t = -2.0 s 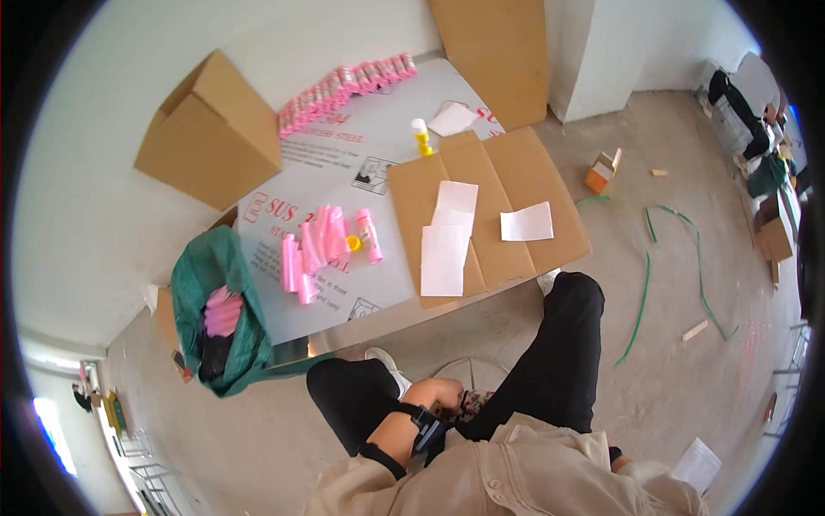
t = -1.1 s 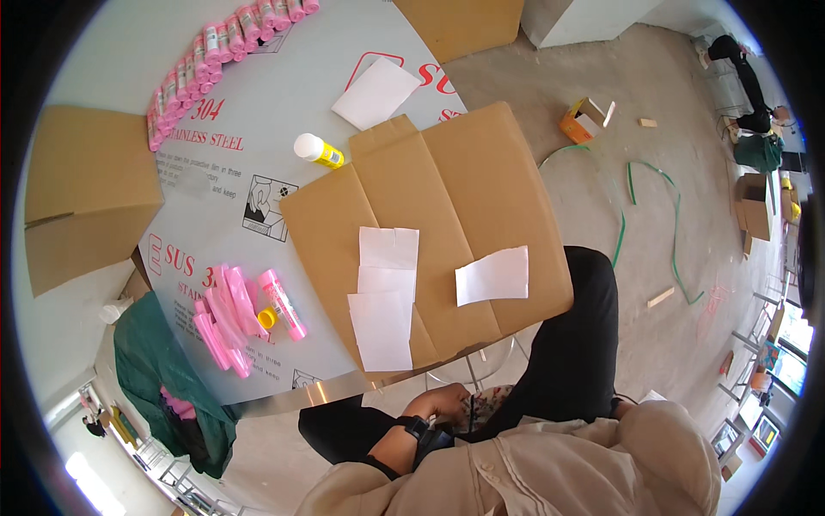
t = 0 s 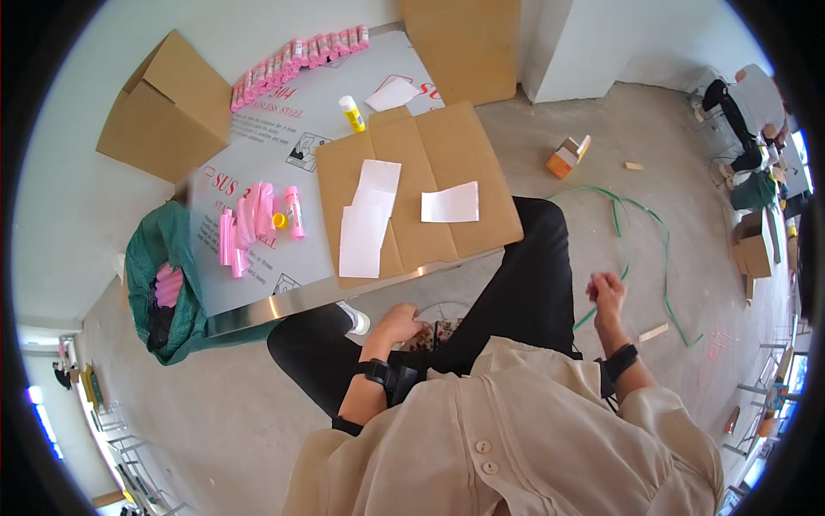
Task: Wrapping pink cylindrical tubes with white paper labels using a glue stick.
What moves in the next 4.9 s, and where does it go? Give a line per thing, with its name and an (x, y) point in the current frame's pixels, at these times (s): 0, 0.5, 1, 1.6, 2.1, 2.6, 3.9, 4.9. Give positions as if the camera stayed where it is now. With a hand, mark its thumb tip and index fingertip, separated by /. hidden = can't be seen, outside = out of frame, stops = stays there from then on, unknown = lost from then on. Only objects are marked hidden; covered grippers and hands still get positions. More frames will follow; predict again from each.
flattened cardboard sheet: (418, 191) (413, 192) (416, 192) (418, 194) (419, 193) (423, 191) (420, 137) (420, 137)
yellow glue stick: (352, 115) (352, 115) (356, 119) (296, 137) (299, 127) stops
stack of white labels: (392, 94) (392, 94) (392, 94) (392, 94) (395, 93) (398, 103) (359, 200) (376, 229)
left hand: (426, 325)/(415, 315) (346, 251)/(343, 246) (371, 123)/(356, 117) (307, 136)/(299, 135) (381, 100)/(366, 89) (393, 120)/(366, 110) (346, 217)/(343, 214) (366, 248)/(359, 240)
right hand: (593, 274)/(591, 278) (498, 189)/(500, 182) (493, 200)/(493, 193) (503, 209)/(502, 200) (498, 212)/(498, 206) (499, 212)/(501, 208) (516, 115)/(518, 114) (448, 229)/(447, 228)

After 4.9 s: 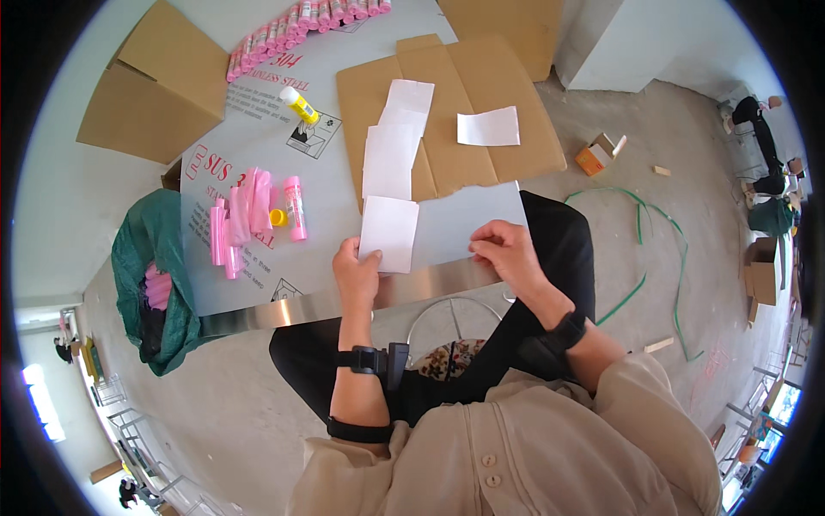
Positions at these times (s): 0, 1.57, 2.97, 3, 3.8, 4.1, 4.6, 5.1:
flattened cardboard sheet: (447, 116) (447, 116) (447, 116) (447, 116) (454, 154) (455, 161) (451, 155) (451, 155)
stack of white labels: (388, 233) (350, 252) (243, 143) (250, 141) (277, 135) stops
left hand: (375, 252)/(367, 242) (345, 257)/(313, 244) (240, 145)/(237, 140) (241, 142)/(238, 138) (338, 196)/(327, 179) (386, 283)/(371, 262) outside/(148, 472) unknown
right hand: (473, 244)/(472, 243) (459, 226)/(456, 217) (545, 198)/(544, 194) (556, 195)/(553, 191) (546, 204)/(547, 202) (549, 216)/(548, 214) (715, 462)/(764, 432) (758, 374)/(764, 371)

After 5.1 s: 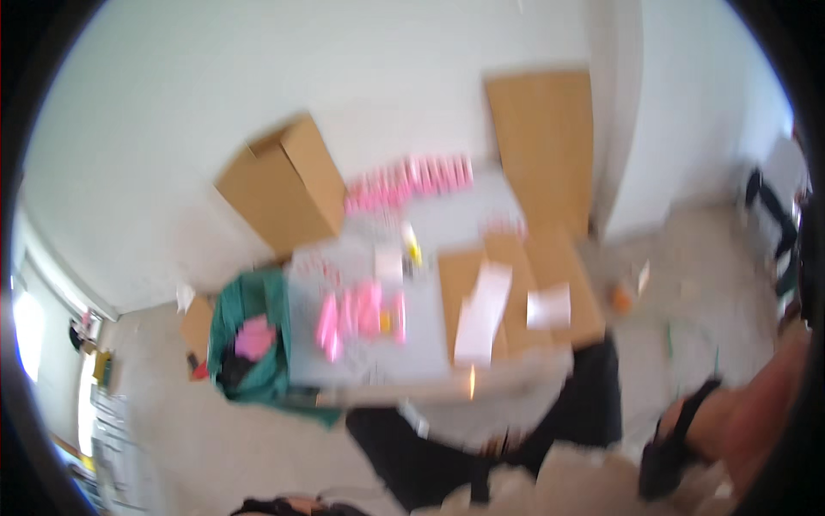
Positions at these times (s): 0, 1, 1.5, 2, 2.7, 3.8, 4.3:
curled white label: (548, 307) (548, 307) (549, 296) (531, 263) (514, 255) stops
left hand: (165, 343)/(166, 317) (484, 354)/(461, 326) (480, 355)/(461, 319) (480, 355)/(461, 319) (485, 352)/(469, 316) stops
right hand: (755, 426)/(761, 420) (553, 340)/(562, 325) (555, 304)/(560, 300) (541, 265)/(532, 270) (509, 288)/(512, 293) (511, 302)/(509, 304) (513, 291)/(513, 295)

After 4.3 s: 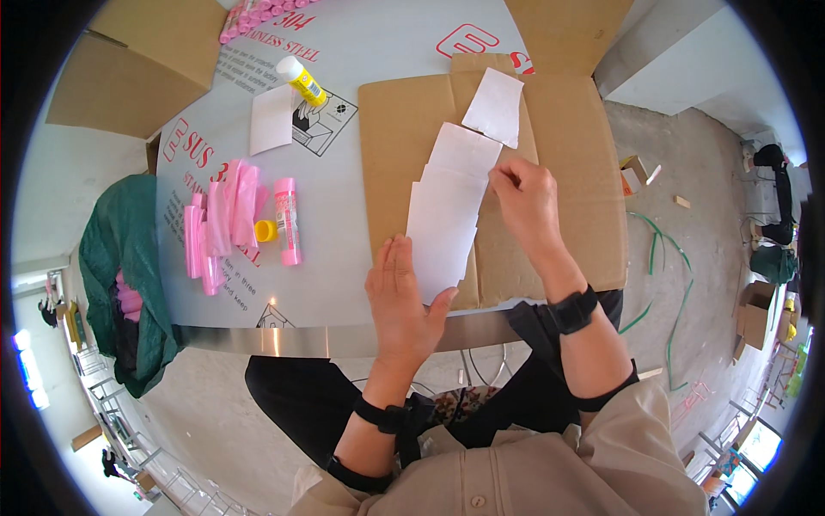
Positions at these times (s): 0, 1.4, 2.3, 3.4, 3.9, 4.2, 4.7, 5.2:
overlapping white labels: (447, 212) (451, 216) (445, 220) (444, 219) (444, 225) stops
left hand: (445, 291)/(406, 240) (403, 237)/(389, 209) (404, 199)/(405, 189) (394, 199)/(406, 188) (395, 223)/(395, 204) (396, 235)/(394, 209) (265, 259)/(259, 264) (278, 230)/(272, 240)
right hand: (494, 177)/(493, 180) (481, 219)/(483, 210) (475, 228)/(477, 217) (481, 237)/(481, 228) (469, 278)/(467, 264) (465, 279)/(462, 264) (432, 330)/(439, 332) (376, 372)/(386, 373)

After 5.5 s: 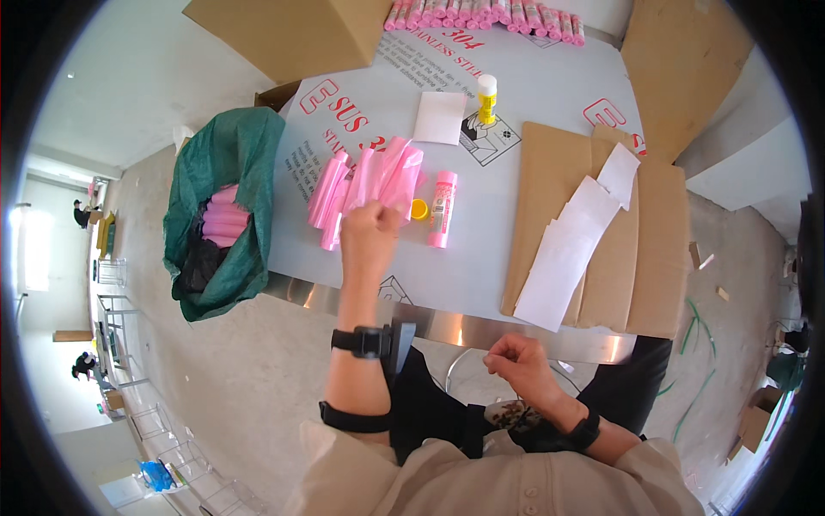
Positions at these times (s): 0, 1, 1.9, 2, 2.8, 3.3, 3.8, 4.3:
pink plastic bag roll: (362, 178) (345, 182) (336, 195) (394, 255) (487, 354) (503, 361) (493, 366) (496, 344)
left hand: (405, 213)/(388, 224) (336, 187)/(328, 186) (333, 213)/(335, 215) (380, 267)/(388, 257) (450, 340)/(447, 365) (425, 362)/(426, 357) (406, 371)/(405, 369) (391, 335)/(380, 329)
right hand: (485, 359)/(489, 361) (492, 364)/(497, 365) (474, 339)/(474, 339) (481, 306)/(466, 302) (502, 347)/(486, 331) (510, 348)/(515, 340) (505, 346)/(508, 335) (513, 337)/(511, 328)

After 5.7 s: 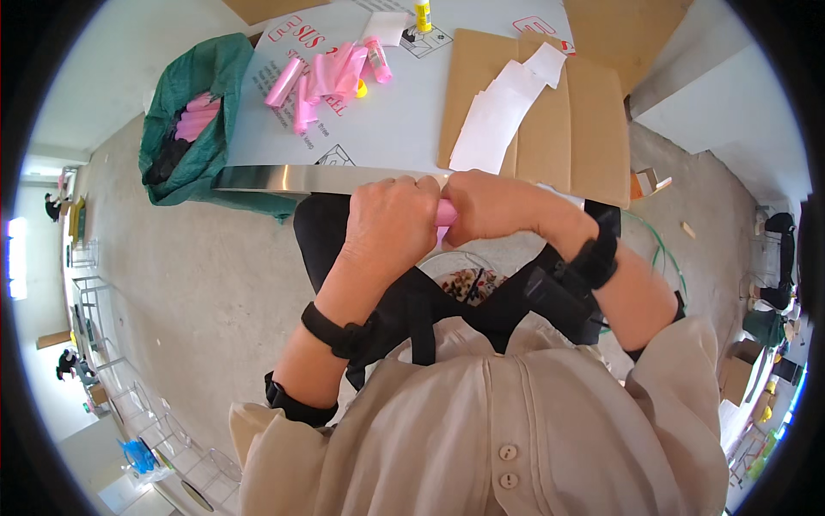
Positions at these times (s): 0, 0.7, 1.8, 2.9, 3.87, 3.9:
pink plastic bag roll: (443, 214) (446, 231) (450, 224) (470, 252) (486, 236) (484, 236)
left hand: (426, 214)/(417, 209) (427, 224)/(426, 218) (436, 226)/(434, 224) (462, 253)/(455, 246) (474, 236)/(470, 231) (473, 237)/(469, 233)
right hand: (455, 240)/(460, 229) (461, 236)/(462, 229) (452, 249)/(454, 238) (483, 245)/(489, 239) (503, 246)/(505, 245) (505, 238)/(508, 236)

